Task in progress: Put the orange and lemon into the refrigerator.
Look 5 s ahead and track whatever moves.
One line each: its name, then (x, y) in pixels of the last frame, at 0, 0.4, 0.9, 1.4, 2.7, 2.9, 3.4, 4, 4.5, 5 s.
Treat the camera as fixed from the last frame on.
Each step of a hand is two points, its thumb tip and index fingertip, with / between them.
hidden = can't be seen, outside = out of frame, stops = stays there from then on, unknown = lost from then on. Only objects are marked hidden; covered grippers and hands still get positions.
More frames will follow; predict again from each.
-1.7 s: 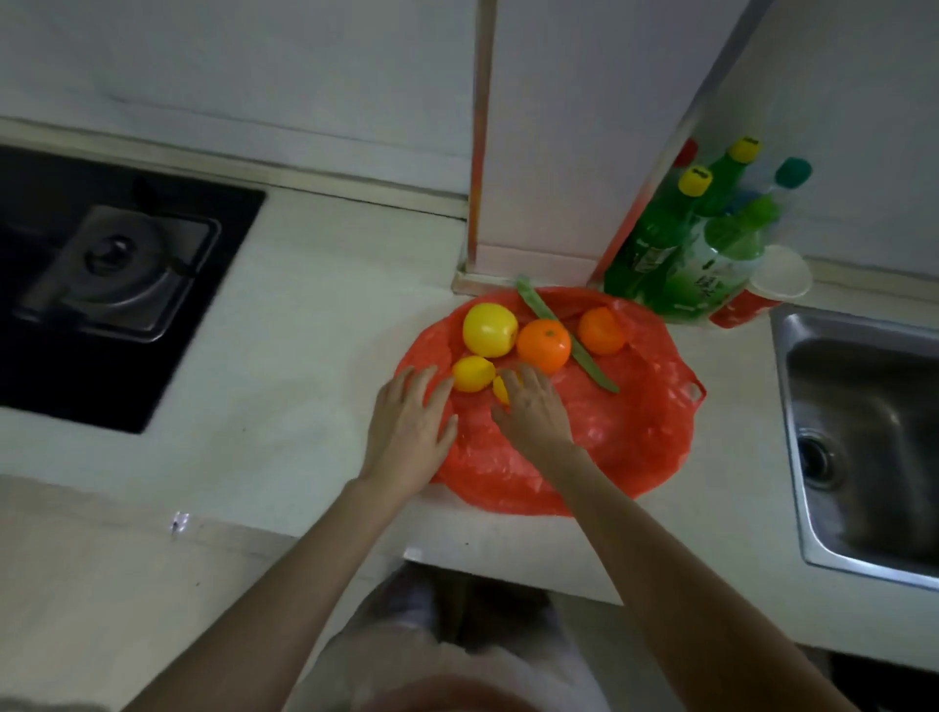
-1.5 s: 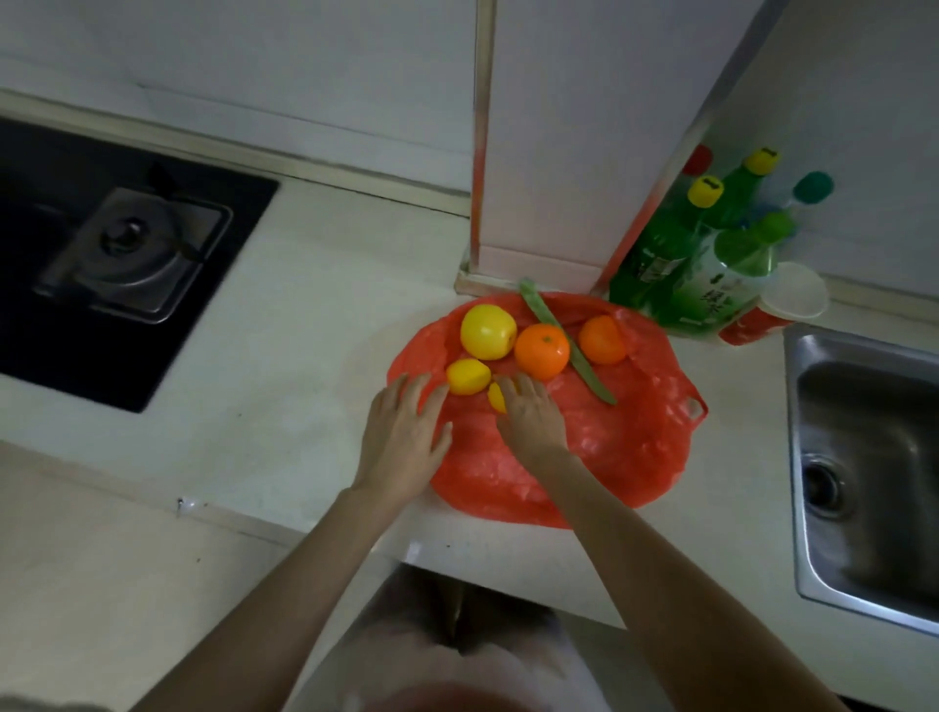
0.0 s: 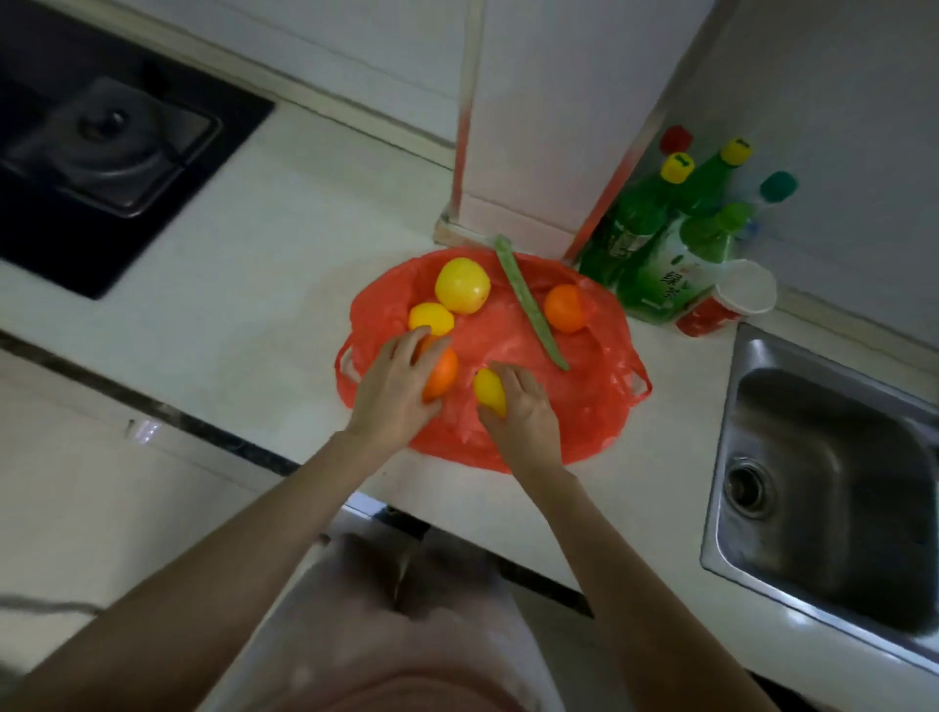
orange: (436, 370) (163, 450) outside outside hidden hidden hidden hidden hidden hidden
small yellow lemon: (491, 389) (249, 427) outside outside hidden hidden hidden hidden hidden hidden
left hand: (435, 408)/(445, 343) (188, 482)/(140, 422) outside outside unknown
right hand: (483, 411)/(490, 369) (251, 454)/(241, 407) outside outside unknown

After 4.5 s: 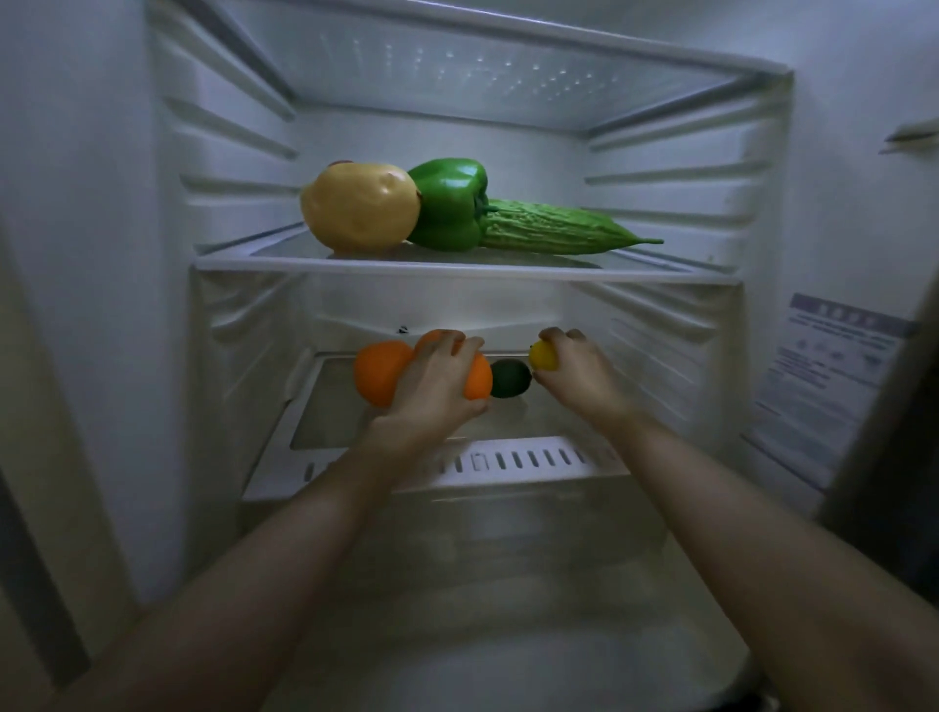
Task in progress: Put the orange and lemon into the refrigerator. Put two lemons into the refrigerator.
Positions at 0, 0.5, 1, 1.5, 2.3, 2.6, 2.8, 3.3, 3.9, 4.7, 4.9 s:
small yellow lemon: (544, 357) (546, 369) (550, 371) (554, 394) (554, 394) hidden hidden hidden hidden hidden hidden
left hand: (488, 399)/(482, 331) (483, 400)/(485, 337) (484, 390)/(475, 344) (374, 592)/(360, 551) outside unknown
right hand: (535, 367)/(543, 333) (539, 379)/(543, 358) (545, 362)/(548, 356) (519, 530)/(517, 498) outside unknown

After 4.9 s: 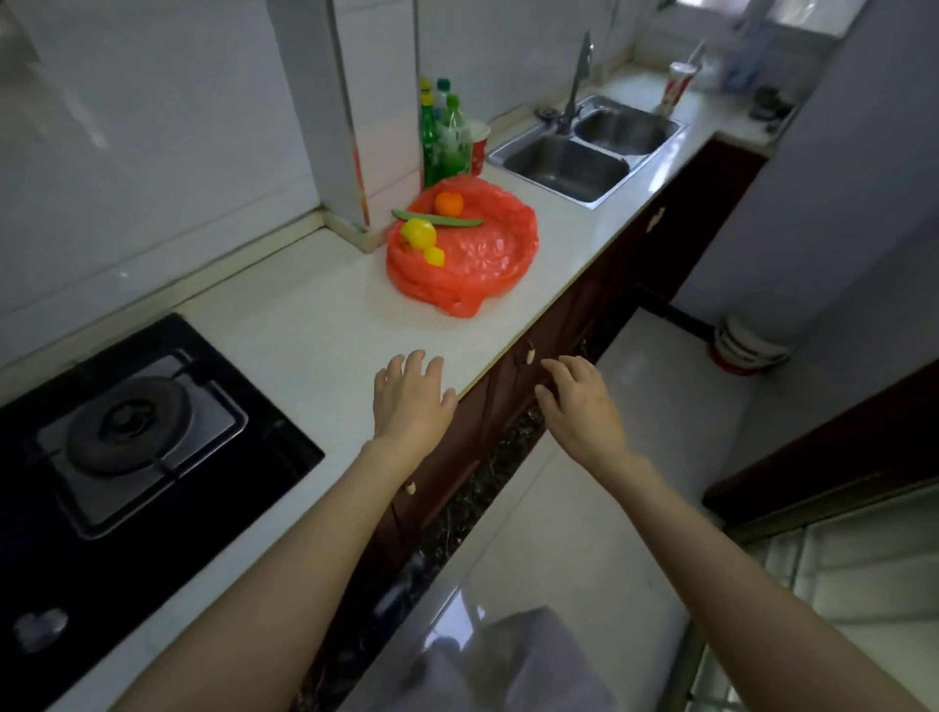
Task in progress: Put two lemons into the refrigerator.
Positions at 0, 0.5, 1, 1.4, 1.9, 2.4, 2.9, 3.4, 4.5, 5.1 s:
small yellow lemon: (434, 255) (434, 255) (434, 255) (434, 255) (434, 255) (430, 252) (452, 251) (457, 272) outside outside
yellow apple: (418, 233) (418, 233) (418, 233) (418, 233) (418, 233) (418, 233) (419, 243) (422, 235) (556, 665) outside
left hand: (448, 383)/(435, 354) (517, 275)/(503, 257) (491, 247)/(475, 235) (460, 248)/(444, 242) (458, 261)/(430, 247) (443, 262)/(428, 253) (470, 267)/(448, 245) (475, 284)/(451, 265) (666, 709)/outside outside
right hand: (543, 384)/(551, 359) (585, 265)/(586, 253) (538, 226)/(534, 218) (497, 217)/(491, 210) (476, 214)/(461, 206) (482, 209)/(466, 204) (432, 248)/(400, 233) (439, 244)/(405, 224) (585, 655)/(532, 711) outside

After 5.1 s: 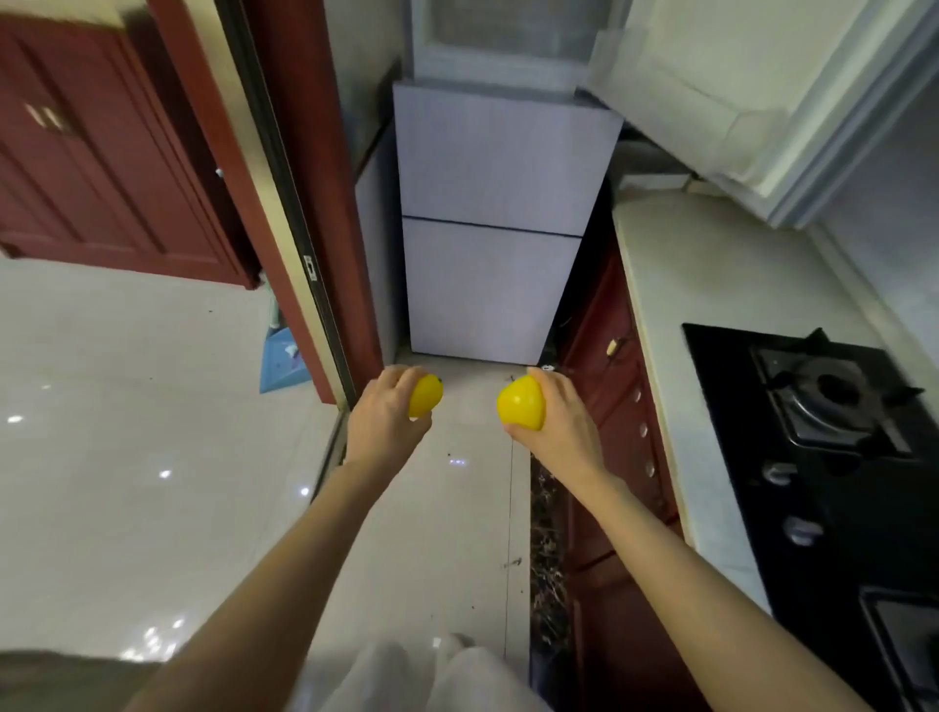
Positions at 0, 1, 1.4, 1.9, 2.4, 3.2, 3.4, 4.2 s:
small yellow lemon: (423, 393) (467, 56) outside outside outside outside outside outside
yellow apple: (522, 404) (524, 53) outside outside outside outside stops
left hand: (428, 418)/(422, 374) (466, 79)/(467, 52) outside outside outside outside outside (485, 2)/outside
right hand: (508, 425)/(532, 369) (511, 70)/(536, 29) outside outside outside outside outside outside

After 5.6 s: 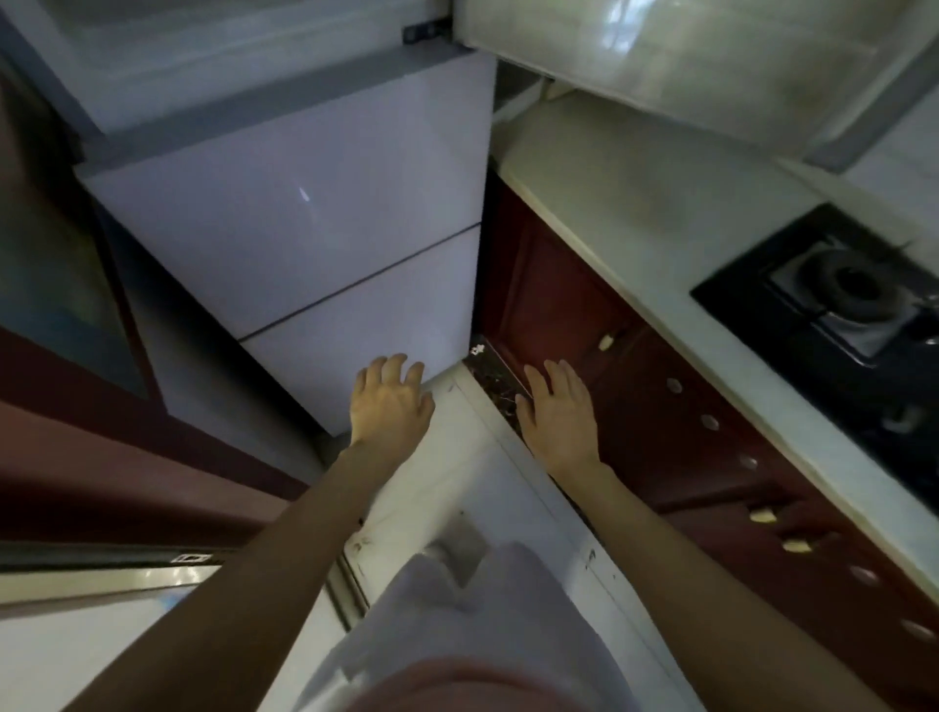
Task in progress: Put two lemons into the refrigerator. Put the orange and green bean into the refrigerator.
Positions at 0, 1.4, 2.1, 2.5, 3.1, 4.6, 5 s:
left hand: (419, 407)/(409, 379) outside outside outside outside outside outside
right hand: (525, 403)/(535, 374) outside outside outside outside outside outside

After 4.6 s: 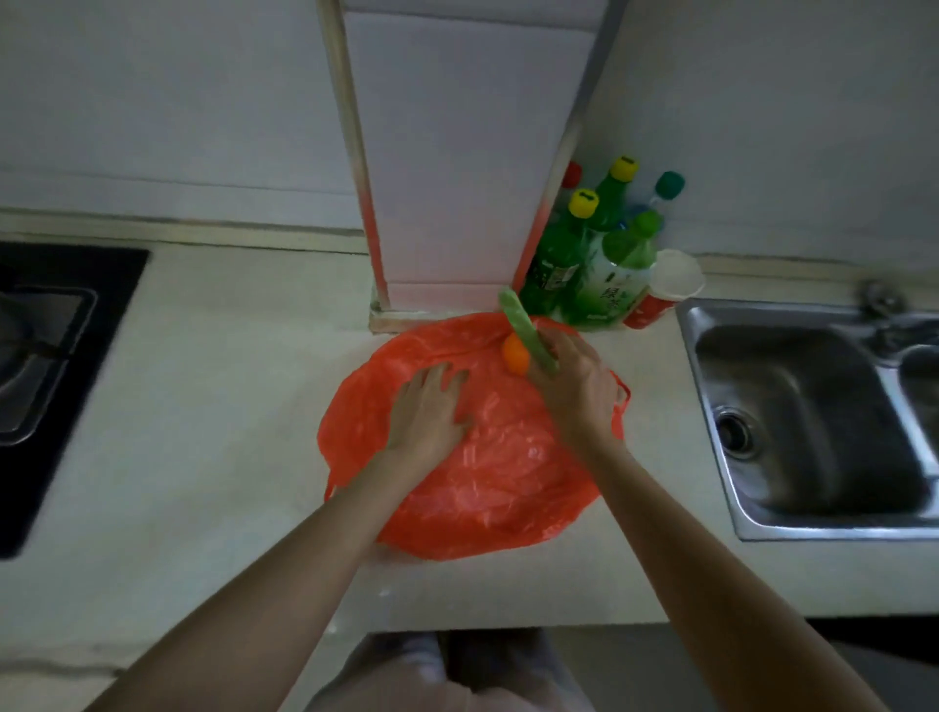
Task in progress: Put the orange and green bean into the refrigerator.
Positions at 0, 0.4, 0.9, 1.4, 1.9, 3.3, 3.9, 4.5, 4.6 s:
orange: (521, 352) (529, 353) (527, 364) (455, 422) (186, 636) hidden hidden hidden hidden
long green bean: (530, 335) (608, 373) (604, 392) (522, 396) (266, 513) hidden hidden hidden hidden
left hand: (470, 419)/(461, 370) (526, 382)/(524, 336) (535, 387)/(515, 345) (471, 449)/(442, 396) (239, 636)/(140, 610) unknown
right hand: (534, 356)/(543, 334) (608, 403)/(620, 377) (607, 418)/(617, 391) (537, 425)/(533, 395) (304, 547)/(284, 523) unknown

